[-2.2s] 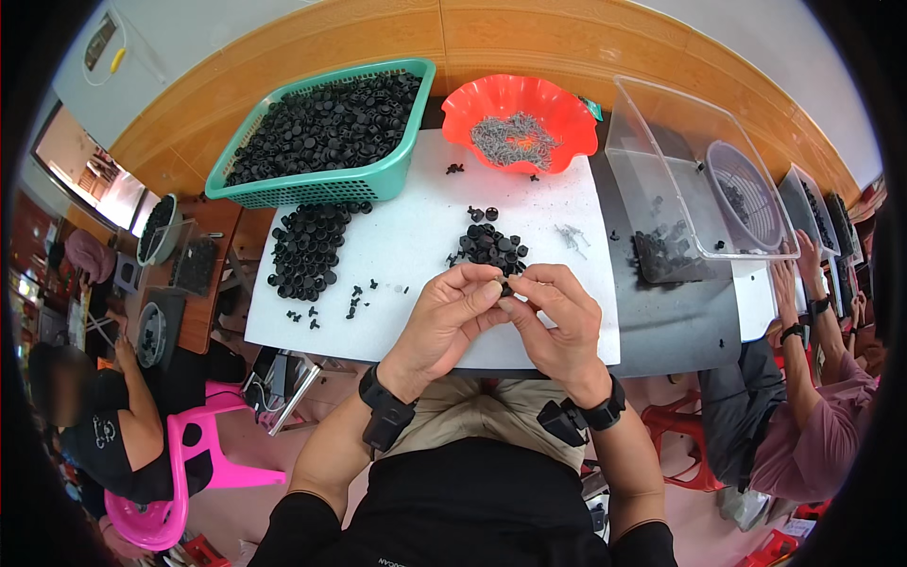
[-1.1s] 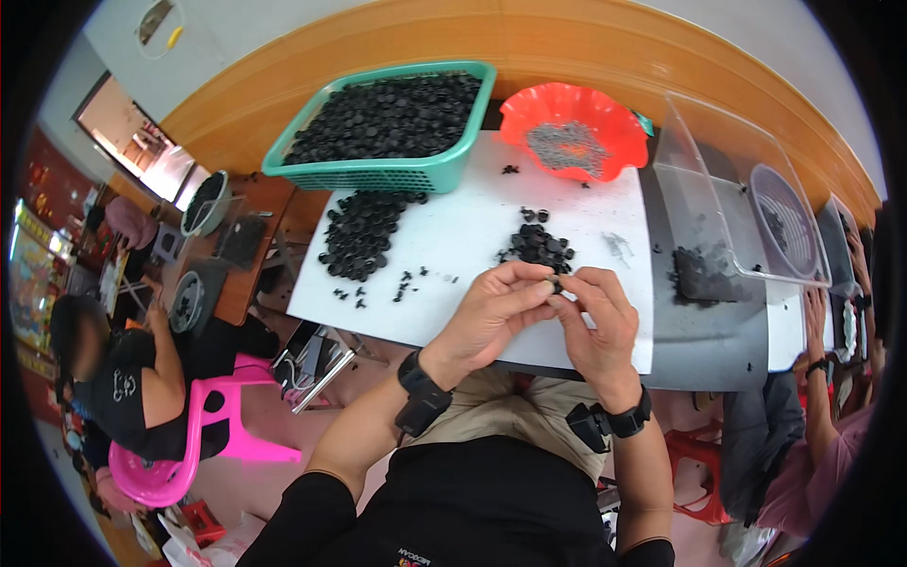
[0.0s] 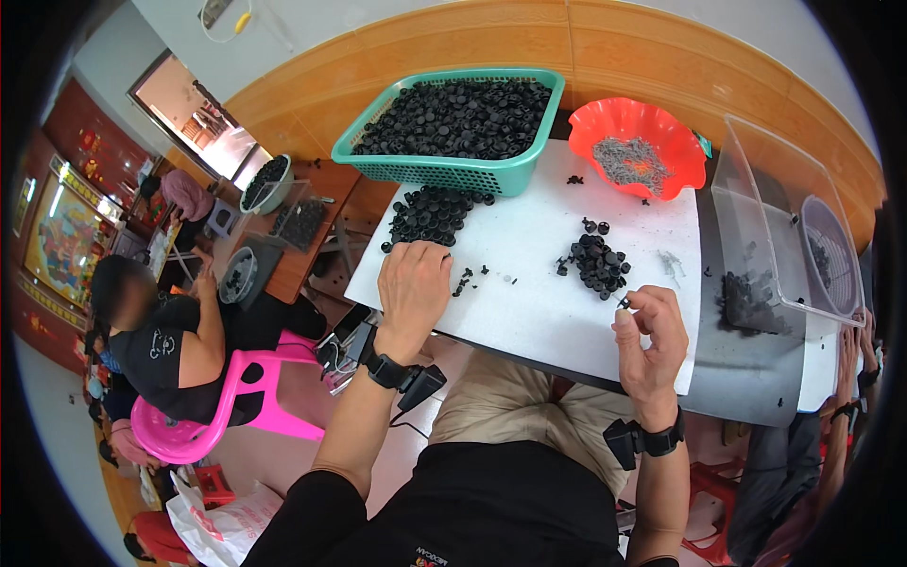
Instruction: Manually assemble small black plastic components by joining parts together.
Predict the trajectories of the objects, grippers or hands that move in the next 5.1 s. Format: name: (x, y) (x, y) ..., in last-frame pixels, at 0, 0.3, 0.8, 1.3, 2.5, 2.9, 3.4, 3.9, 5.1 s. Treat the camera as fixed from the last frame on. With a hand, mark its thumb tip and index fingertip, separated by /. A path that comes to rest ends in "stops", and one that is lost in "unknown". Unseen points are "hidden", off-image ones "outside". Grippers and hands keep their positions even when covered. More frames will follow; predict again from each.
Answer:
small black plastic clip: (625, 302) (622, 303) (623, 303) (622, 302) (570, 312) (568, 312) (566, 314) (569, 316) (567, 323)
round black plastic cap: hidden hidden hidden (479, 260) (548, 299) (555, 305) (559, 311) (561, 314) (562, 319)
left hand: (449, 263)/(443, 251) (448, 262)/(444, 249) (461, 271)/(464, 259) (475, 268)/(478, 252) (528, 290)/(547, 290) (536, 294)/(555, 295) (541, 298)/(558, 302) (546, 303)/(564, 304) (550, 309)/(564, 315)
right hand: (620, 312)/(630, 297) (619, 313)/(629, 298) (620, 314)/(629, 298) (619, 314)/(628, 299) (568, 326)/(579, 304) (564, 326)/(576, 306) (565, 329)/(576, 309) (569, 329)/(577, 309) (571, 332)/(575, 319)

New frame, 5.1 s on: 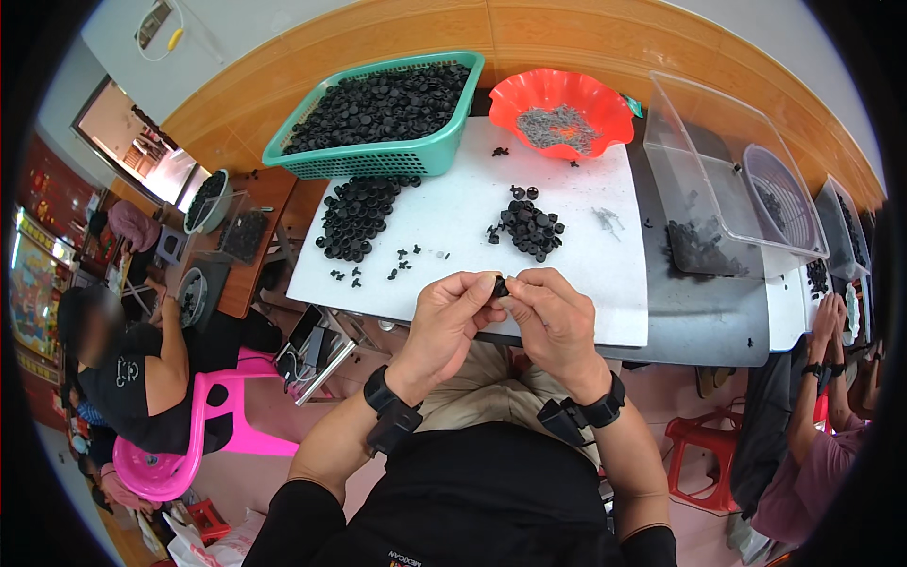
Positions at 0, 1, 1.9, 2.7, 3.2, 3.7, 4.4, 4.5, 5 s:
round black plastic cap: (499, 286) (508, 290) (512, 306) hidden hidden hidden hidden hidden hidden
left hand: (485, 278)/(501, 283) (498, 287)/(510, 284) (500, 299)/(500, 290) (380, 156)/(375, 151) (399, 216)/(398, 206) (466, 272)/(464, 256) (501, 251)/(503, 242) (497, 250)/(500, 244) (501, 272)/(507, 262)
right hand: (510, 299)/(511, 283) (518, 297)/(519, 284) (506, 317)/(501, 296) (509, 321)/(510, 298) (528, 306)/(527, 291) (560, 285)/(561, 271) (564, 283)/(564, 272) (563, 282)/(563, 270) (626, 249)/(628, 235)

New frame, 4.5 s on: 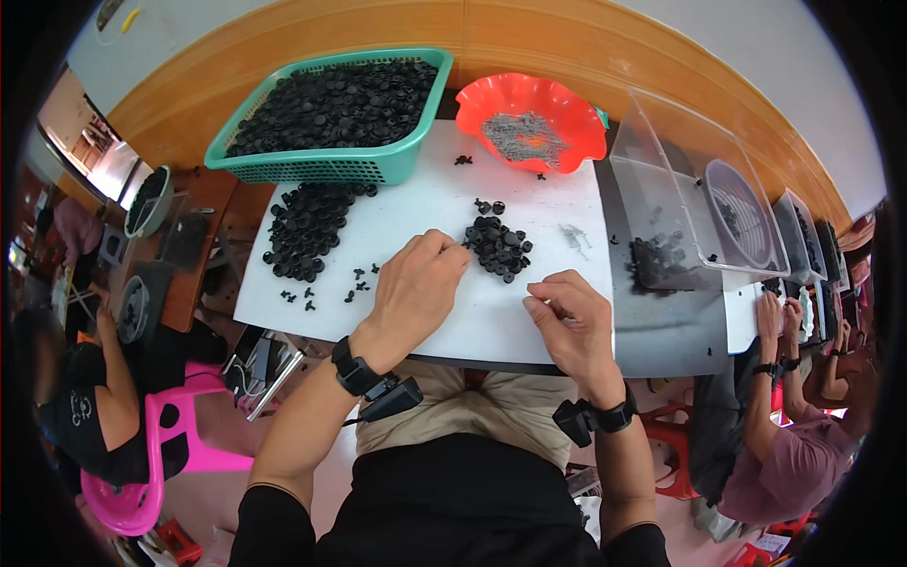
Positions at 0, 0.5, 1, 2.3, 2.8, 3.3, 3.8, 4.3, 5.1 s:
left hand: (460, 268)/(463, 261) (465, 291)/(471, 282) (466, 299)/(473, 288) (477, 307)/(483, 283) (478, 308)/(486, 284) (480, 310)/(490, 287) (478, 313)/(490, 287) (479, 306)/(483, 289) (461, 292)/(478, 284)
right hand: (530, 302)/(531, 291) (591, 266)/(594, 251) (590, 265)/(586, 250) (493, 302)/(491, 288) (496, 311)/(499, 304) (494, 312)/(507, 319) (494, 309)/(500, 302) (486, 311)/(491, 298) (476, 311)/(482, 288)

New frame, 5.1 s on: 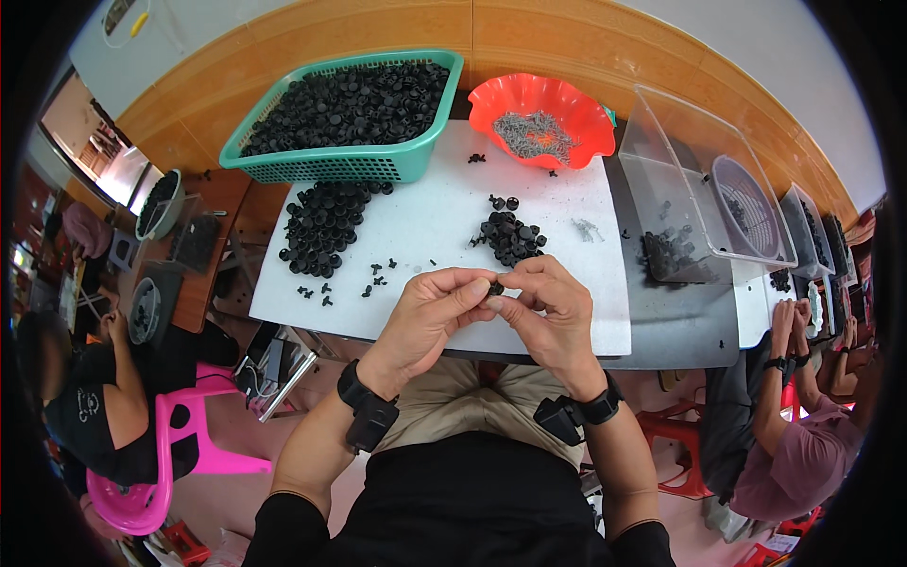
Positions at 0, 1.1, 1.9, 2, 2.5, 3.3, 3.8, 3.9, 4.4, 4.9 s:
small black plastic clip: (496, 288) (502, 295) (520, 284) (524, 284) (522, 288) (523, 286) (517, 284) (514, 281) (516, 281) (513, 295)
round black plastic cap: hidden hidden hidden hidden (416, 249) (465, 277) (488, 289) (496, 296) (501, 296) (487, 290)
left hand: (478, 285)/(494, 277) (485, 292)/(493, 278) (354, 248)/(348, 237) (354, 245)/(351, 235) (420, 261)/(413, 247) (456, 283)/(458, 268) (474, 297)/(479, 280) (480, 303)/(486, 285) (481, 298)/(494, 289) (466, 293)/(473, 281)
right hand: (493, 304)/(498, 280) (496, 308)/(504, 289) (518, 292)/(518, 282) (521, 293)/(521, 283) (519, 297)/(520, 285) (521, 291)/(519, 280) (509, 294)/(519, 278) (504, 293)/(518, 274) (507, 291)/(523, 269) (505, 306)/(519, 285)

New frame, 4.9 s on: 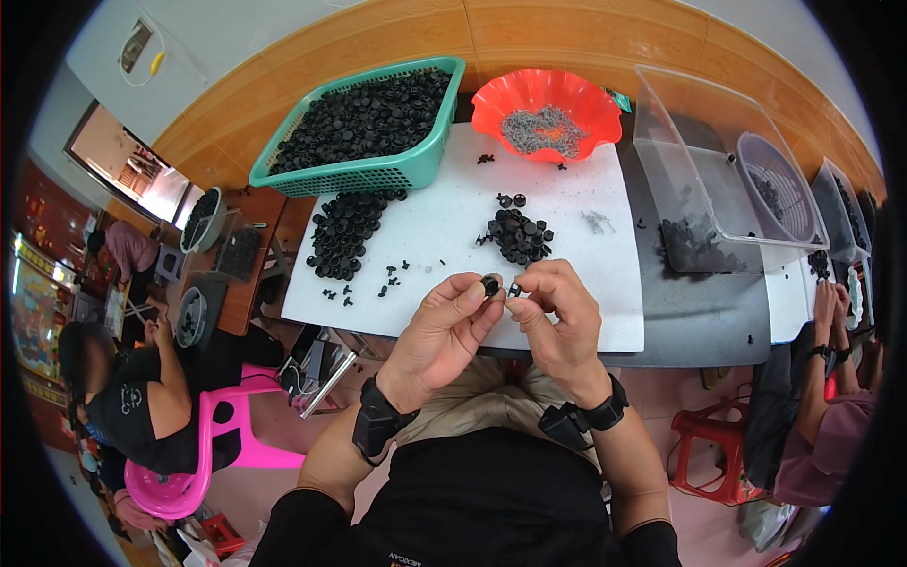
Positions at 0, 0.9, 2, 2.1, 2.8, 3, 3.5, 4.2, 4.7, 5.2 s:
small black plastic clip: (514, 291) (512, 296) (514, 301) (514, 302) (516, 311) (519, 314) (524, 317) hidden hidden hidden
round black plastic cap: (490, 286) (504, 293) (507, 297) (507, 297) (511, 306) (514, 311) (520, 314) (515, 321) (514, 333) (502, 328)
left hand: (470, 291)/(476, 279) (482, 295)/(489, 286) (492, 302)/(498, 292) (493, 303)/(498, 293) (495, 311)/(501, 303) (500, 317)/(504, 309) (507, 318)/(512, 313) (502, 320)/(502, 310) (502, 332)/(500, 321) (493, 333)/(491, 320)
right hand: (507, 302)/(519, 281) (506, 307)/(517, 284) (511, 312)/(521, 294) (512, 313)/(522, 294) (511, 322)/(525, 306) (515, 324)/(528, 311) (522, 324)/(536, 318) (510, 336)/(511, 308) (505, 341)/(506, 324) (497, 346)/(499, 319)

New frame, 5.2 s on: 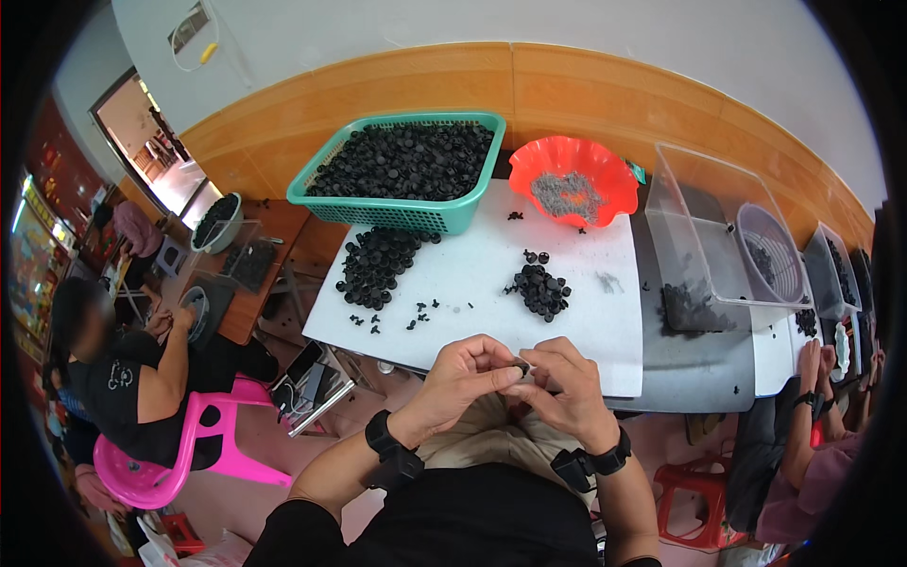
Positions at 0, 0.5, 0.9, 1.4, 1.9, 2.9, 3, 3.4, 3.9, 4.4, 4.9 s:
round black plastic cap: (522, 369) (493, 338) (483, 329) hidden hidden hidden hidden hidden hidden hidden hidden
small black plastic clip: hidden hidden hidden hidden hidden (550, 317) (549, 316) (544, 329) (532, 343) stops
left hand: (515, 372)/(512, 361) (493, 347)/(494, 333) (481, 340)/(481, 328) (434, 195)/(428, 179) (440, 257)/(437, 241) (524, 344)/(527, 328) (525, 344)/(526, 330) (528, 341)/(529, 326) (522, 343)/(529, 337) (524, 348)/(530, 340) (521, 353)/(527, 343)
right hand: (514, 385)/(520, 360) (535, 366)/(539, 348) (532, 363)/(535, 350) (532, 364)/(533, 354) (535, 361)/(535, 352) (550, 327)/(555, 317) (550, 325)/(556, 319) (548, 335)/(552, 332) (534, 360)/(541, 347) (632, 289)/(632, 278) (629, 300)/(631, 295)

